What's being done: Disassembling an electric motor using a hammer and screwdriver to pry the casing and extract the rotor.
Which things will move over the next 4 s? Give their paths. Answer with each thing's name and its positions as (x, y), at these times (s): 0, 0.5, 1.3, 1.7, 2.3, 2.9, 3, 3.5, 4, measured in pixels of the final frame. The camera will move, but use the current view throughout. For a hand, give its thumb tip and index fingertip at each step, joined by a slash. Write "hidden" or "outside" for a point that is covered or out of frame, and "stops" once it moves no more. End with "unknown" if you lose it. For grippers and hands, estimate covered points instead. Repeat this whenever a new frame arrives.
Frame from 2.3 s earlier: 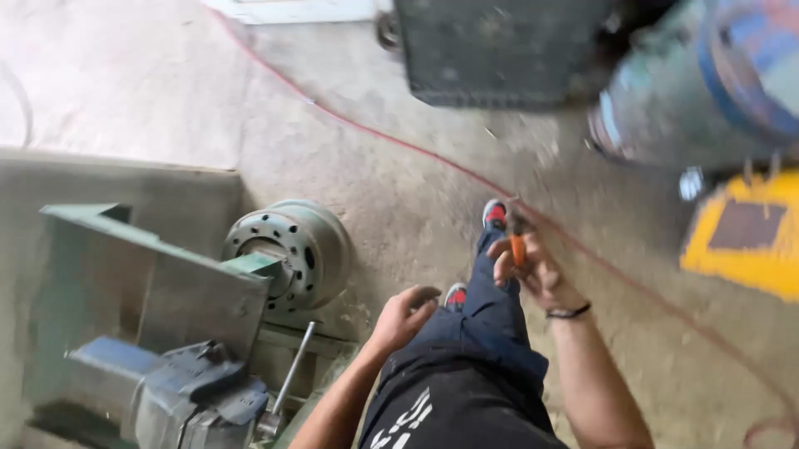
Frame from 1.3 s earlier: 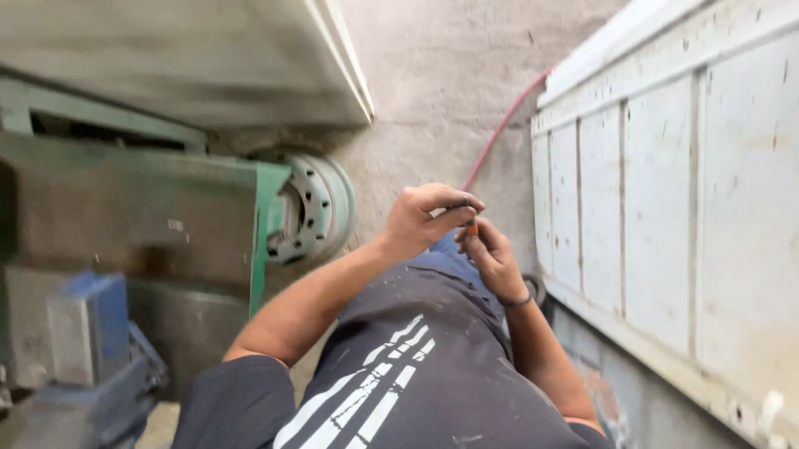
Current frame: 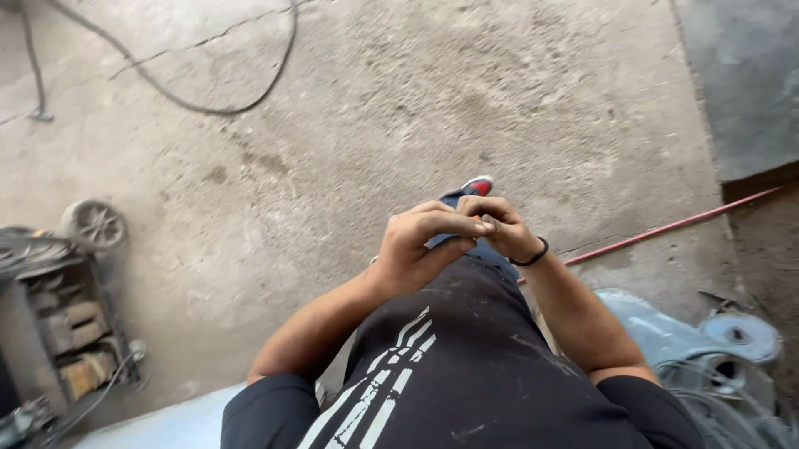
orange-handled pin punch: (478, 224) outside outside outside outside outside outside outside outside
left hand: (475, 241)/(484, 226) outside outside outside outside outside outside outside outside
right hand: (483, 216)/(461, 228) outside outside outside outside outside outside outside outside

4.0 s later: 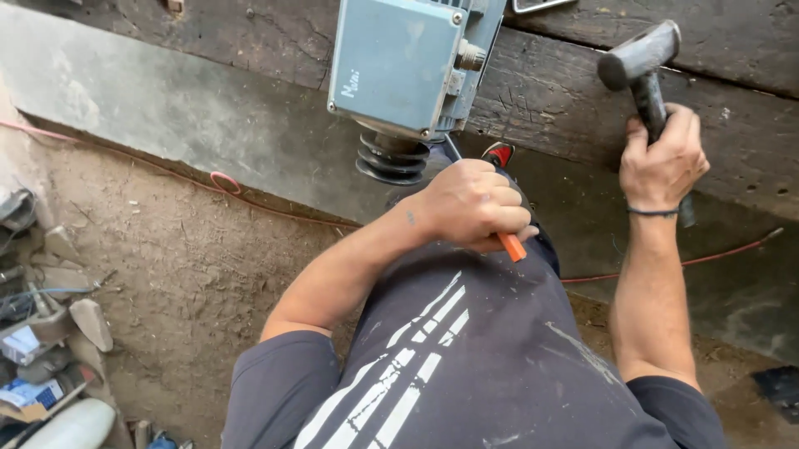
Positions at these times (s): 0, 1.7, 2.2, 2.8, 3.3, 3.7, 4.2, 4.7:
orange-handled pin punch: (489, 206) (504, 178) (502, 179) (501, 172) (505, 170) (509, 206) (492, 217) (492, 185)
steel club hammer: (649, 94) (666, 290) (651, 261) (641, 253) (721, 312) (703, 239) (608, 137) (613, 126)
left hand: (535, 227)/(500, 224) (537, 183)/(520, 187) (544, 188)/(519, 187) (537, 171)/(520, 178) (536, 166)/(522, 180) (541, 217)/(526, 219) (546, 241)/(513, 231) (543, 194)/(513, 197)
right hand: (637, 123)/(662, 114) (607, 267)/(624, 259) (635, 274)/(611, 261) (583, 254)/(590, 233) (665, 305)/(666, 271) (681, 255)/(643, 238) (605, 161)/(601, 169) (604, 155)/(595, 163)

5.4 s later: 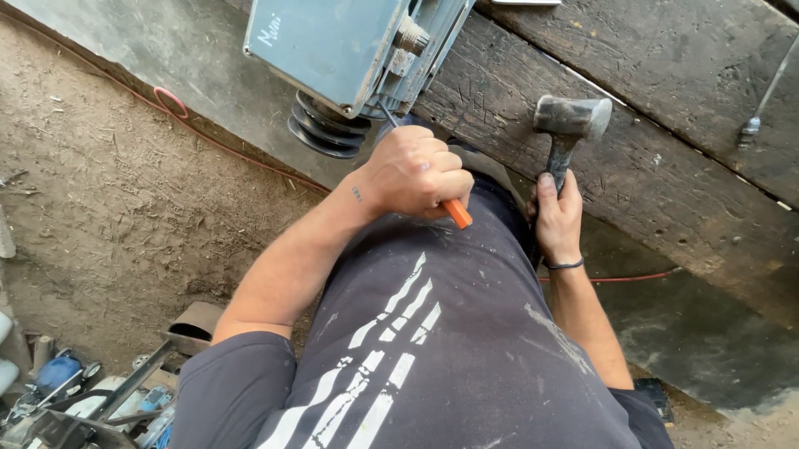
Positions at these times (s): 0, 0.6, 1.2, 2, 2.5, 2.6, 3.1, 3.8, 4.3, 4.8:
orange-handled pin punch: (428, 172) (441, 162) (492, 138) (536, 12) (541, 2) (540, 1) (545, 3) outside (546, 24) (546, 15)
steel club hammer: (562, 150) (547, 258) (601, 184) (627, 123) (673, 191) (672, 184) (658, 155) (658, 140) (681, 157) (660, 149)
left hand: (476, 190)/(449, 187) (488, 163)/(461, 175) (544, 164)/(511, 160) (606, 23)/(569, 33) (610, 1)/(574, 18) outside/(574, 17) outside/(574, 11) outside/(579, 5) (600, 26)/(579, 40) (590, 1)/(571, 20)
right hand: (547, 177)/(539, 185) (553, 256)/(544, 230) (578, 213)/(559, 210) (603, 158)/(586, 160) (610, 193)/(593, 184) (609, 187)/(592, 176) (604, 168)/(596, 176) (652, 183)/(622, 165) (635, 177)/(612, 169) (623, 171)/(604, 165)

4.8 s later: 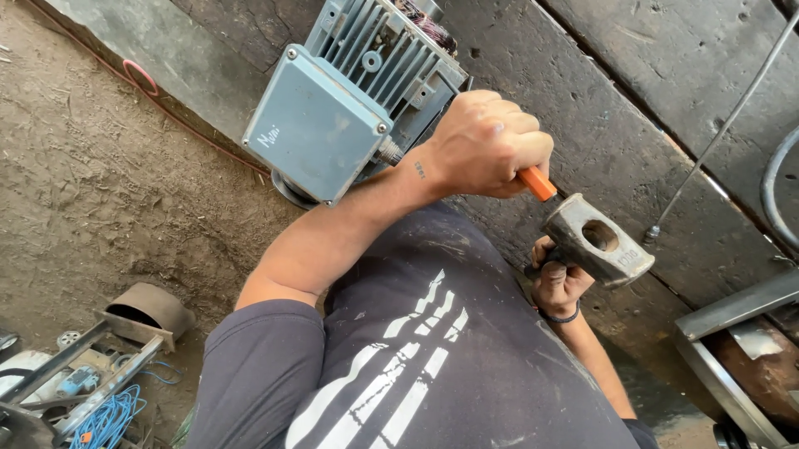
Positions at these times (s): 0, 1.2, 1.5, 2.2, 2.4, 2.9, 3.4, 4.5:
orange-handled pin punch: (506, 152) (508, 142) (515, 150) (510, 143) (513, 138) (529, 127) (526, 128) outside
steel club hammer: (587, 243) (583, 234) (652, 283) (618, 244) (615, 242) (619, 206) (612, 218) (579, 176)
left hand: (539, 150)/(523, 162) (540, 141)/(522, 159) (561, 163)/(533, 172) (555, 143)/(530, 154) (550, 136)/(534, 149) (551, 114)/(548, 135) (551, 112)/(543, 131) outside
right hand: (556, 257)/(544, 245) (545, 246)/(547, 256) (609, 293)/(592, 268) (586, 265)/(572, 250) (583, 264)/(569, 249) (584, 235)/(566, 221) (589, 252)/(566, 235) (588, 194)/(597, 186)

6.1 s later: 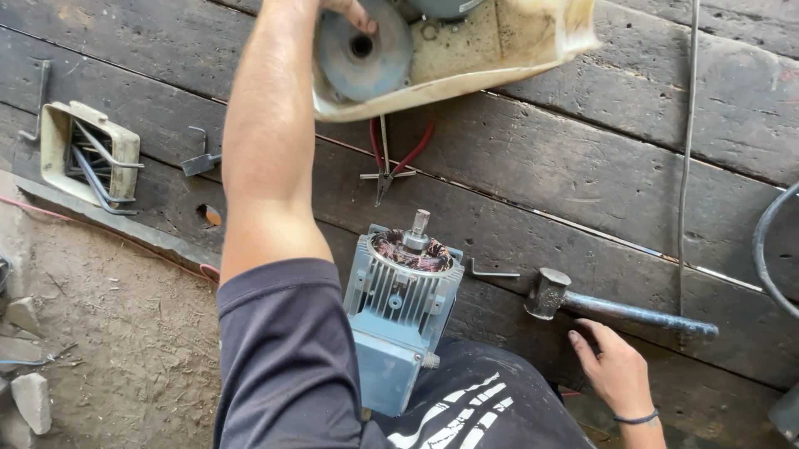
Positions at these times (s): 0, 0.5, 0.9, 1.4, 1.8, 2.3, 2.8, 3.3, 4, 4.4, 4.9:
orange-handled pin punch: hidden (374, 32) (372, 96) (368, 237) (373, 256) (347, 211) (332, 255) (378, 413) (479, 418) (488, 416) (483, 412)
large cream plastic tub: hidden (450, 67) (428, 96) (394, 140) stops
round blue-grey motor end cover: (363, 49) (400, 82) (402, 120) (407, 201) (427, 206) (430, 232) (430, 278) (489, 381) (559, 372) stops
right hand: (573, 336)/(579, 322) (561, 334)/(568, 318) (564, 341)/(567, 323) (481, 319)/(499, 253) (464, 289)/(435, 209) (460, 296)/(431, 220) (454, 331)/(454, 285) (524, 427)/(522, 447) (615, 426)/(627, 376) (646, 430)/(626, 367) outside/(631, 383)

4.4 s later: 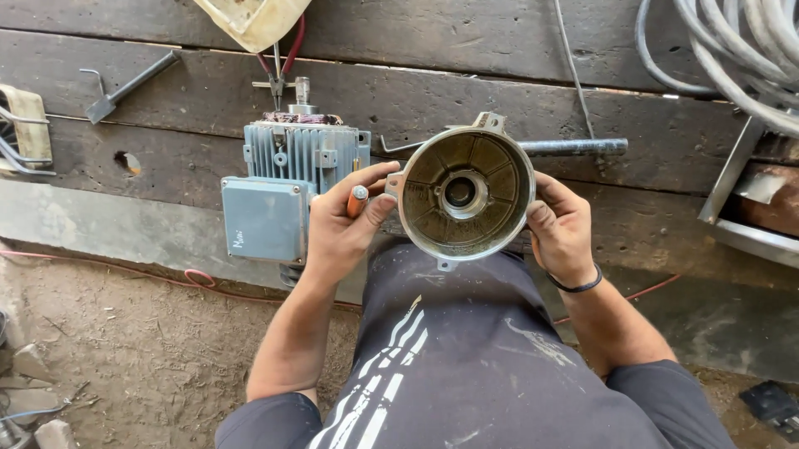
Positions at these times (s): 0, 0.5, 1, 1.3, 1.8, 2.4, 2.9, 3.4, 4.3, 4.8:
orange-handled pin punch: (357, 202) (352, 201) (337, 171) (276, 136) (220, 38) (235, 62) (239, 79) (243, 93) (350, 96) (377, 125)
round blue-grey motor end cover: (464, 193) (461, 194) (426, 170) (385, 151) (283, 46) (289, 79) (291, 87) (293, 98) (273, 70) (292, 120)
left hand: (399, 195)/(399, 163) (388, 190)/(390, 160) (377, 182)/(371, 133) (334, 160)/(328, 119) (267, 69)/(261, 32) (259, 65)/(271, 60) (257, 76)/(273, 69) (261, 94)/(280, 84) (350, 98)/(368, 91) (328, 96)/(370, 70)
right hand: (536, 202)/(520, 164) (528, 220)/(520, 169) (467, 208)/(481, 159) (435, 196)/(432, 121) (327, 86)/(304, 34) (331, 109)/(322, 75) (327, 107)/(316, 77) (331, 113)/(315, 87) (351, 115)/(347, 89) (348, 125)/(356, 113)

